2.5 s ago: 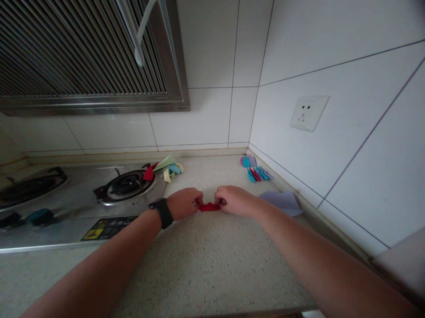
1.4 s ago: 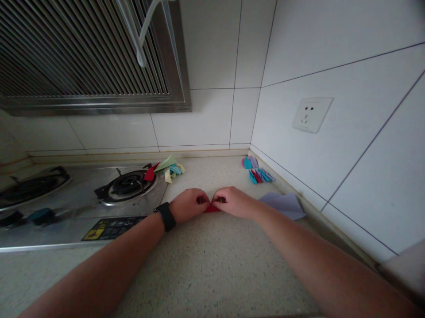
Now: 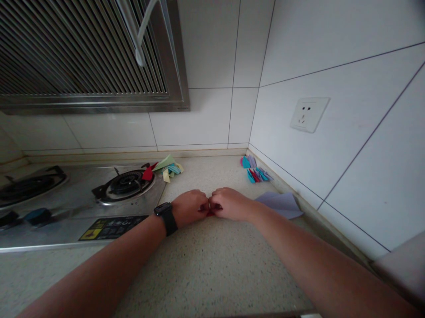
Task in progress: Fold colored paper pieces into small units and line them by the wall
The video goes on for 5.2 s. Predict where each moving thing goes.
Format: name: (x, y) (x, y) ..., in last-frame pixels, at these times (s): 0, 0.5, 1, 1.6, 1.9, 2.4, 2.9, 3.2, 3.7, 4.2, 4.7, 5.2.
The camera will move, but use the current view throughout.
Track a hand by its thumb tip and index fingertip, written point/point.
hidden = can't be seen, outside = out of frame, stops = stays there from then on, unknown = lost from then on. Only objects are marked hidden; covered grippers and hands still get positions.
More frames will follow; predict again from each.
red folded paper piece: (211, 212) (210, 212) (210, 212) (210, 202) (210, 204) (210, 205) (209, 205) (209, 204) (208, 204) (208, 205) (209, 205) (208, 201)
left hand: (208, 212)/(205, 214) (203, 211)/(207, 212) (201, 212)/(205, 211) (201, 202)/(205, 202) (207, 204)/(206, 204) (208, 206)/(207, 208) (207, 206)/(206, 208) (207, 205)/(206, 206) (206, 206)/(204, 206) (201, 209)/(199, 208) (194, 207)/(194, 208) (195, 204)/(195, 205)
right hand: (215, 212)/(215, 212) (217, 210)/(213, 211) (217, 209)/(215, 208) (219, 201)/(218, 201) (218, 206)/(217, 204) (215, 207)/(214, 206) (215, 204)/(214, 205) (215, 204)/(213, 204) (215, 203)/(213, 203) (219, 205)/(220, 205) (221, 204)/(223, 203) (222, 201)/(223, 201)

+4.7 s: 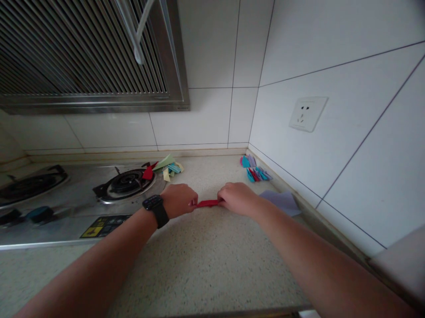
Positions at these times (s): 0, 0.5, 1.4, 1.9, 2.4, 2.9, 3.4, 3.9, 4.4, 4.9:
red folded paper piece: (209, 203) (208, 200) (207, 199) (209, 190) (206, 187) (210, 188) (210, 185) (210, 187) (208, 190) (207, 190)
left hand: (194, 205)/(194, 206) (195, 203)/(194, 203) (195, 201)/(194, 202) (201, 188)/(200, 190) (203, 187)/(204, 187) (205, 186)/(204, 185) (206, 185)/(205, 185) (208, 188)/(208, 189) (208, 194)/(208, 192) (208, 193)/(207, 196)
right hand: (221, 203)/(222, 202) (222, 200)/(222, 200) (222, 199)/(222, 200) (218, 197)/(215, 190) (212, 192)/(213, 195) (213, 189)/(212, 190) (211, 185)/(210, 186) (209, 187)/(209, 190) (208, 190)/(207, 193) (207, 190)/(206, 193)

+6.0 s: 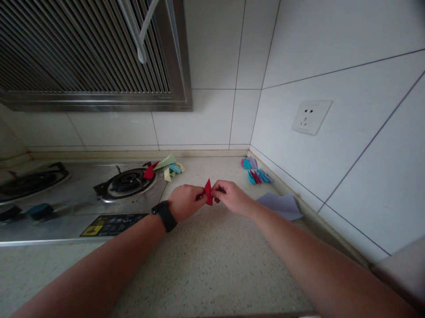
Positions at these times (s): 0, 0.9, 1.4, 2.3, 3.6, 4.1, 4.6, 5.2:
red folded paper piece: (209, 192) (211, 186) (208, 188) (209, 187) (213, 183) (213, 186) stops
left hand: (206, 195)/(201, 203) (206, 189)/(205, 190) (207, 190)/(205, 191) (209, 189)/(207, 189) (206, 184)/(207, 183) (211, 187)/(211, 190) (209, 189)/(210, 191) (211, 205)/(211, 174)
right hand: (211, 193)/(212, 195) (214, 187)/(214, 190) (211, 190)/(211, 193) (211, 188)/(211, 191) stops

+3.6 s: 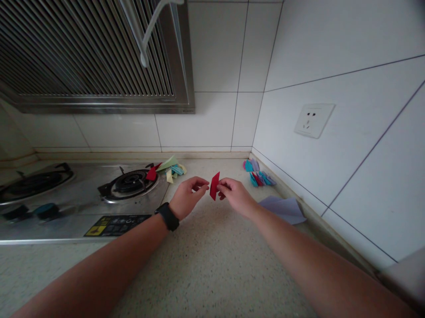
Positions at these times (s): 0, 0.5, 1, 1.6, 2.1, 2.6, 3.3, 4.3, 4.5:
left hand: (208, 186)/(209, 185) (213, 190)/(213, 193) (211, 191)/(212, 194) (213, 207)/(213, 176) (214, 205)/(220, 183) (211, 199)/(213, 186) (208, 195)/(213, 189) (211, 199)/(213, 196) (208, 197)/(210, 196)

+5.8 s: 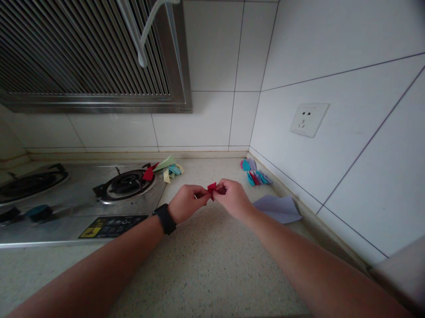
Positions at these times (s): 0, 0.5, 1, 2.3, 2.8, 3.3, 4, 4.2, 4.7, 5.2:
red folded paper piece: (212, 189) (213, 186) (212, 190) (210, 194) (210, 193) (210, 194) (210, 196) (210, 193) (204, 184) (208, 178)
left hand: (211, 196)/(212, 201) (207, 189)/(207, 188) (210, 195)/(210, 195) (209, 194)/(209, 196) (207, 195)/(208, 196) (207, 193)/(209, 194) (208, 194)/(210, 194) (209, 193)/(209, 192) (202, 183)/(202, 183) (192, 174)/(200, 181)

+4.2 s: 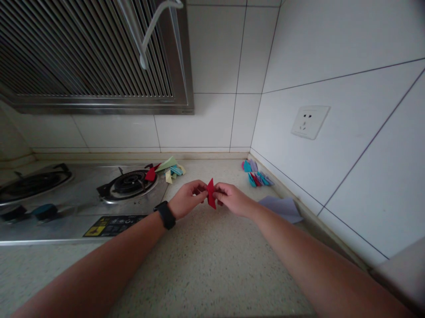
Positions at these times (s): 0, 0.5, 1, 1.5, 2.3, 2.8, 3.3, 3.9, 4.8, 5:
red folded paper piece: (211, 193) (206, 185) (210, 179) (204, 186) (210, 177) (221, 168) (240, 177) (246, 179) stops
left hand: (210, 193)/(211, 193) (203, 184)/(203, 184) (194, 175)/(201, 182) (196, 176)/(197, 183) (191, 173)/(196, 183) (200, 184)/(202, 194) (207, 199)/(207, 206) (207, 202)/(206, 209) stops
right hand: (212, 195)/(210, 196) (212, 195)/(213, 199) (216, 187)/(217, 193) (215, 192)/(216, 198) (226, 178)/(225, 181) (230, 179)/(228, 178) (238, 194)/(243, 191) (244, 194)/(249, 190) stops

